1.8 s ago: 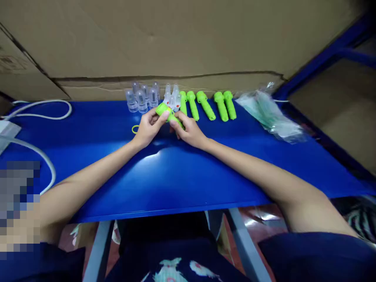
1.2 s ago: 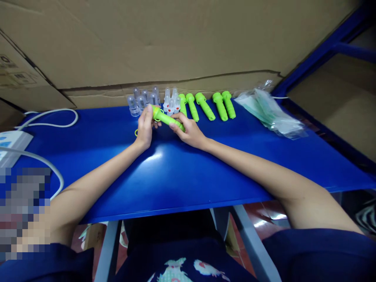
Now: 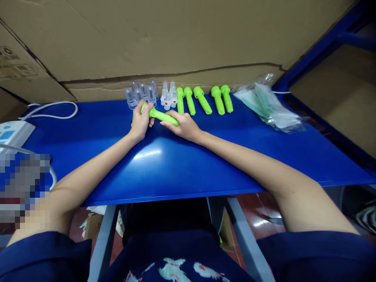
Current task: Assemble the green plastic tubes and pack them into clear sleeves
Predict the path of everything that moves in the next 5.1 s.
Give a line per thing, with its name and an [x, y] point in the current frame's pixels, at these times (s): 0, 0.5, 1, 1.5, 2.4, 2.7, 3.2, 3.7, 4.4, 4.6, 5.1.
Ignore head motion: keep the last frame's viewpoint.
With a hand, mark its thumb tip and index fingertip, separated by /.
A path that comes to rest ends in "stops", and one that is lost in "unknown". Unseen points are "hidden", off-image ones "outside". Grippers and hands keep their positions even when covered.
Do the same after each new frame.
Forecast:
left hand: [153, 98]/[149, 110] [152, 98]/[155, 109] [155, 99]/[155, 113] [155, 100]/[154, 114] [156, 103]/[155, 114] [156, 102]/[155, 114] [158, 103]/[156, 115] [158, 103]/[156, 107] [158, 107]/[162, 108] [160, 109]/[160, 108] [161, 110]/[162, 108]
right hand: [160, 124]/[163, 118] [161, 125]/[162, 116] [163, 126]/[163, 119] [163, 126]/[163, 119] [163, 127]/[162, 120] [163, 127]/[161, 120] [160, 125]/[164, 122] [161, 123]/[165, 121] [164, 119]/[165, 121] [163, 122]/[163, 118] [166, 118]/[164, 115]

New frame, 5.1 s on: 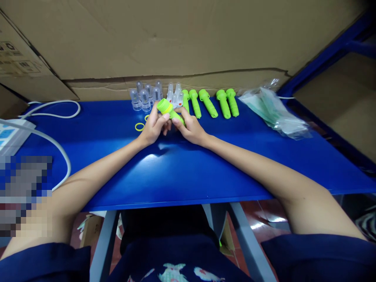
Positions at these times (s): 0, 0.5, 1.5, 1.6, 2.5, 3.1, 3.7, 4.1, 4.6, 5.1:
green plastic tube: [171, 113] [171, 113] [171, 114] [172, 113] [172, 111] [172, 111] [177, 111] [180, 110] [180, 118] [184, 120]
yellow ring: [169, 109] [169, 109] [169, 110] [169, 109] [170, 108] [171, 108] [174, 104] [176, 103] [175, 108] [178, 107]
left hand: [170, 113]/[168, 110] [170, 110]/[168, 106] [170, 112]/[175, 97] [170, 112]/[178, 100] [170, 111]/[178, 102] [171, 112]/[179, 104] [168, 106]/[174, 109] [173, 108]/[173, 108] [173, 108]/[171, 114] [174, 111]/[171, 109]
right hand: [173, 120]/[170, 117] [172, 120]/[170, 116] [171, 124]/[171, 113] [171, 124]/[171, 113] [174, 120]/[171, 115] [175, 120]/[171, 117] [183, 109]/[170, 111] [176, 116]/[177, 102] [175, 117]/[177, 103] [178, 108]/[183, 106]

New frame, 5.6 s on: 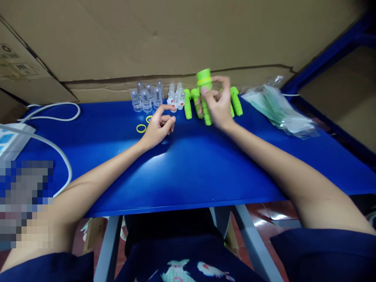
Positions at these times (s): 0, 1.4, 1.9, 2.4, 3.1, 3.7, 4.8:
green plastic tube: [206, 96] [215, 102] stops
green plastic tube: [231, 110] [231, 110] [231, 110] [231, 110] [222, 101] [195, 98] [174, 112]
yellow ring: [150, 119] [150, 119] [150, 119] hidden hidden [147, 110] [158, 105]
left hand: [177, 118]/[175, 112] [182, 136]/[185, 135] [179, 135]/[183, 135] [162, 120]/[165, 115] [152, 120]/[152, 122] [144, 105]/[145, 105] [161, 103]/[157, 103]
right hand: [199, 91]/[203, 85] [188, 142]/[180, 131] unknown

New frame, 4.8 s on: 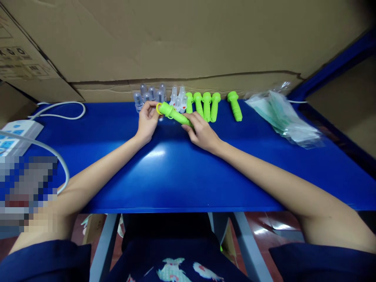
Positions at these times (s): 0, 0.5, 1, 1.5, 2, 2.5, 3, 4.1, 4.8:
green plastic tube: [176, 115] [174, 117] [176, 116] [181, 126] [183, 125] [183, 128] [183, 126] [185, 123] [186, 124]
yellow ring: [159, 108] [157, 111] [160, 110] [171, 118] [174, 119] [175, 122] [174, 120] [178, 116] [179, 118]
left hand: [162, 106]/[159, 106] [159, 109]/[155, 107] [156, 106]/[159, 107] [176, 122]/[169, 116] [179, 126]/[170, 120] [179, 129]/[170, 123] [179, 124]/[170, 121] [181, 119]/[172, 121] [181, 122]/[173, 122]
right hand: [183, 126]/[178, 116] [183, 128]/[176, 117] [183, 128]/[178, 115] [176, 133]/[176, 112] [177, 132]/[169, 114] [177, 135]/[170, 118] [177, 133]/[172, 115] [175, 130]/[174, 112] [177, 130]/[177, 113]

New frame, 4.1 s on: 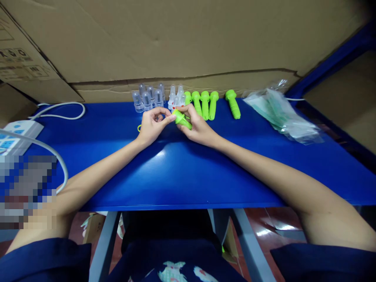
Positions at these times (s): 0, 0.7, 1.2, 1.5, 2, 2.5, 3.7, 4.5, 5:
green plastic tube: [183, 121] [185, 122] [186, 127] [186, 122] [190, 133] [189, 131] [186, 139] [189, 134] [187, 135]
yellow ring: [176, 113] [177, 115] [177, 113] [178, 112] [181, 114] [181, 111] [177, 120] [181, 115] [180, 114]
left hand: [180, 116]/[171, 119] [179, 119]/[171, 120] [180, 121]/[172, 123] [181, 120]/[173, 122] [176, 118]/[176, 116] [176, 118]/[171, 116] [172, 124]/[168, 131] [176, 126]/[175, 128] [179, 122]/[175, 119]
right hand: [174, 128]/[173, 111] [176, 128]/[175, 111] [173, 126]/[177, 108] [175, 125]/[178, 108] [178, 124]/[182, 115] [182, 119]/[180, 111] [172, 131]/[181, 122] [178, 122]/[183, 115] [180, 122]/[181, 114]

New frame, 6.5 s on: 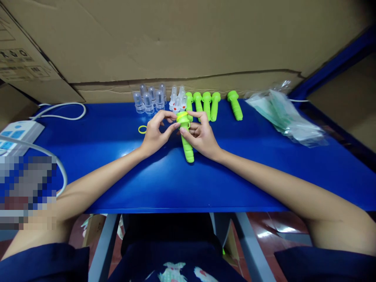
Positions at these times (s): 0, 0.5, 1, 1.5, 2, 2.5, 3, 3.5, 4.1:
left hand: [181, 123]/[176, 120] [182, 125]/[178, 119] [180, 128]/[178, 127] [181, 126]/[177, 118] [181, 127]/[179, 123] [179, 122]/[172, 116] [178, 122]/[174, 115] [179, 123]/[173, 120] [177, 125]/[173, 122]
right hand: [180, 130]/[186, 116] [179, 132]/[185, 117] [179, 133]/[185, 120] [179, 131]/[184, 121] [177, 135]/[184, 118] [176, 138]/[185, 118] [175, 138]/[176, 122] [174, 140]/[172, 124] [174, 137]/[173, 128]

